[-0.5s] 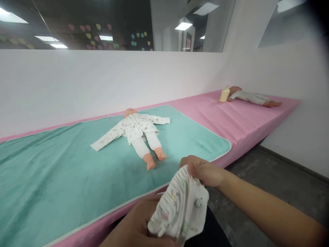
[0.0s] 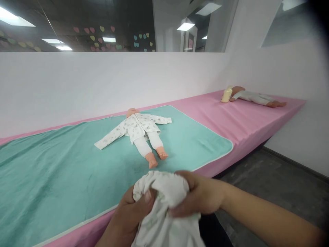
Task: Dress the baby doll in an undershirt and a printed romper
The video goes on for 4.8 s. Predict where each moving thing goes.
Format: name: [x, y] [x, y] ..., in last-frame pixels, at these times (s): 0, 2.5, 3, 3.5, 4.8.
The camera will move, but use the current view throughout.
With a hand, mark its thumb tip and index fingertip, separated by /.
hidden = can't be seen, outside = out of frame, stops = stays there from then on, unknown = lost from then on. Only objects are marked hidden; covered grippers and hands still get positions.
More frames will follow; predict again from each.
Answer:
printed baby pants: [166, 209] [162, 185] [166, 187] [168, 178] [162, 163]
left hand: [164, 196]/[163, 198] [154, 185]/[159, 180] [151, 180]/[157, 170] [162, 179]/[160, 179] [160, 144]/[162, 136]

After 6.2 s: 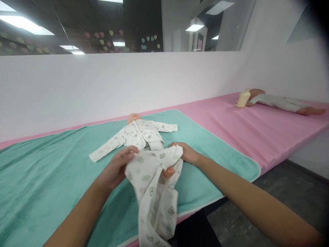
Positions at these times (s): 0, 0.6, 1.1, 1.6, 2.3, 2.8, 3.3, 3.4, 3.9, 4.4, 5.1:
printed baby pants: [156, 189] [153, 186] [152, 174] [153, 179] [152, 181] [156, 178] [159, 171] [158, 172] [159, 174] [154, 170] [151, 168]
left hand: [132, 153]/[136, 153] [141, 152]/[141, 150] [136, 146]/[139, 143] [139, 145]/[144, 150] [142, 150]/[152, 155] [139, 148]/[150, 148] [148, 156]/[152, 159] [144, 151]/[151, 153] [141, 147]/[149, 150] [143, 150]/[150, 147] [139, 149]/[144, 144]
right hand: [174, 154]/[173, 152] [172, 140]/[168, 141] [151, 152]/[151, 150] [153, 166]/[148, 159] [151, 165]/[148, 162] [151, 161]/[145, 159] [149, 149]/[143, 147] [148, 148]/[143, 146] [150, 165]/[144, 165] [147, 154]/[142, 155] [149, 154]/[143, 149]

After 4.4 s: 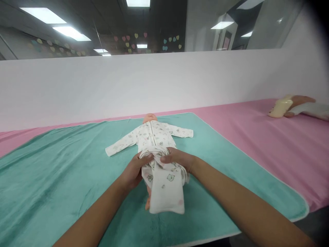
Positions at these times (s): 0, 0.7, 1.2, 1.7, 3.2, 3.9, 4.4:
printed baby pants: [164, 180] [161, 176] [155, 178] [155, 176] [151, 195] [150, 211] [152, 191]
baby doll in printed top: [155, 141] [155, 141] [155, 141] [155, 141] [155, 141] [155, 141] [157, 149]
left hand: [155, 155]/[162, 153] [151, 153]/[157, 148] [153, 155]/[159, 153] [150, 157]/[156, 151] [150, 185]/[148, 181] [145, 213]/[146, 213] [141, 192]/[135, 187]
right hand: [159, 161]/[153, 160] [161, 161]/[155, 154] [154, 168]/[150, 163] [151, 175]/[145, 163] [154, 178]/[156, 176] [153, 198]/[162, 185] [159, 197]/[151, 182]

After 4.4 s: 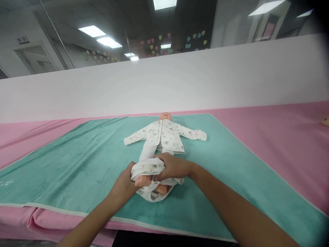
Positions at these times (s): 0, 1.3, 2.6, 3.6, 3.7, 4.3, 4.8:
printed baby pants: [153, 177] [154, 168] [154, 168] [151, 170] [151, 169] [156, 165] [157, 157]
printed long-sleeved baby top: [164, 135] [160, 132] [160, 135] [149, 127] stops
left hand: [145, 176]/[141, 172] [157, 142]/[152, 131] [141, 132]/[141, 134] [158, 153]/[158, 159] [157, 154]/[157, 161] [151, 146]/[150, 135] [150, 135]/[153, 132]
right hand: [157, 182]/[153, 169] [161, 150]/[168, 133] [197, 146]/[208, 147] [163, 166]/[166, 163] [165, 161]/[165, 159] [167, 152]/[167, 136] [168, 138]/[166, 135]

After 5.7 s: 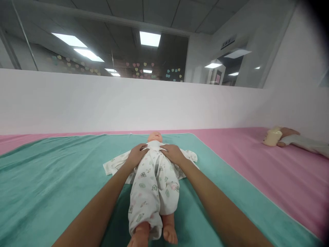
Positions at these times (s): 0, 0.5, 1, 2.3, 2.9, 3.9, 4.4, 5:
printed baby pants: [154, 184] [156, 182] [155, 185] [162, 181] [162, 182] [162, 187] stops
left hand: [148, 149]/[148, 145] [147, 147]/[143, 147] [144, 158]/[143, 162] [150, 164]/[151, 165] [150, 161]/[151, 164] [152, 162]/[153, 160] [147, 162]/[147, 160] [145, 155]/[146, 155]
right hand: [162, 150]/[159, 149] [161, 145]/[164, 149] [169, 156]/[167, 159] [175, 158]/[174, 158] [176, 159]/[183, 163] [174, 163]/[170, 159] [176, 162]/[173, 160] [178, 160]/[178, 160]

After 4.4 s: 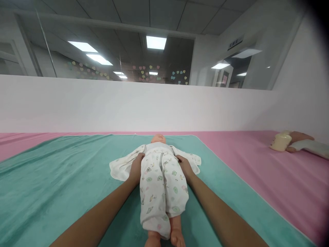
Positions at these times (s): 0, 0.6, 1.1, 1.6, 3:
left hand: [148, 161]/[148, 159] [146, 154]/[147, 154] [148, 153]/[149, 152] [151, 153]/[153, 151] [148, 162]/[151, 161]
right hand: [175, 162]/[173, 160] [177, 160]/[178, 160] [174, 157]/[178, 162] [170, 156]/[170, 159] [173, 160]/[172, 160]

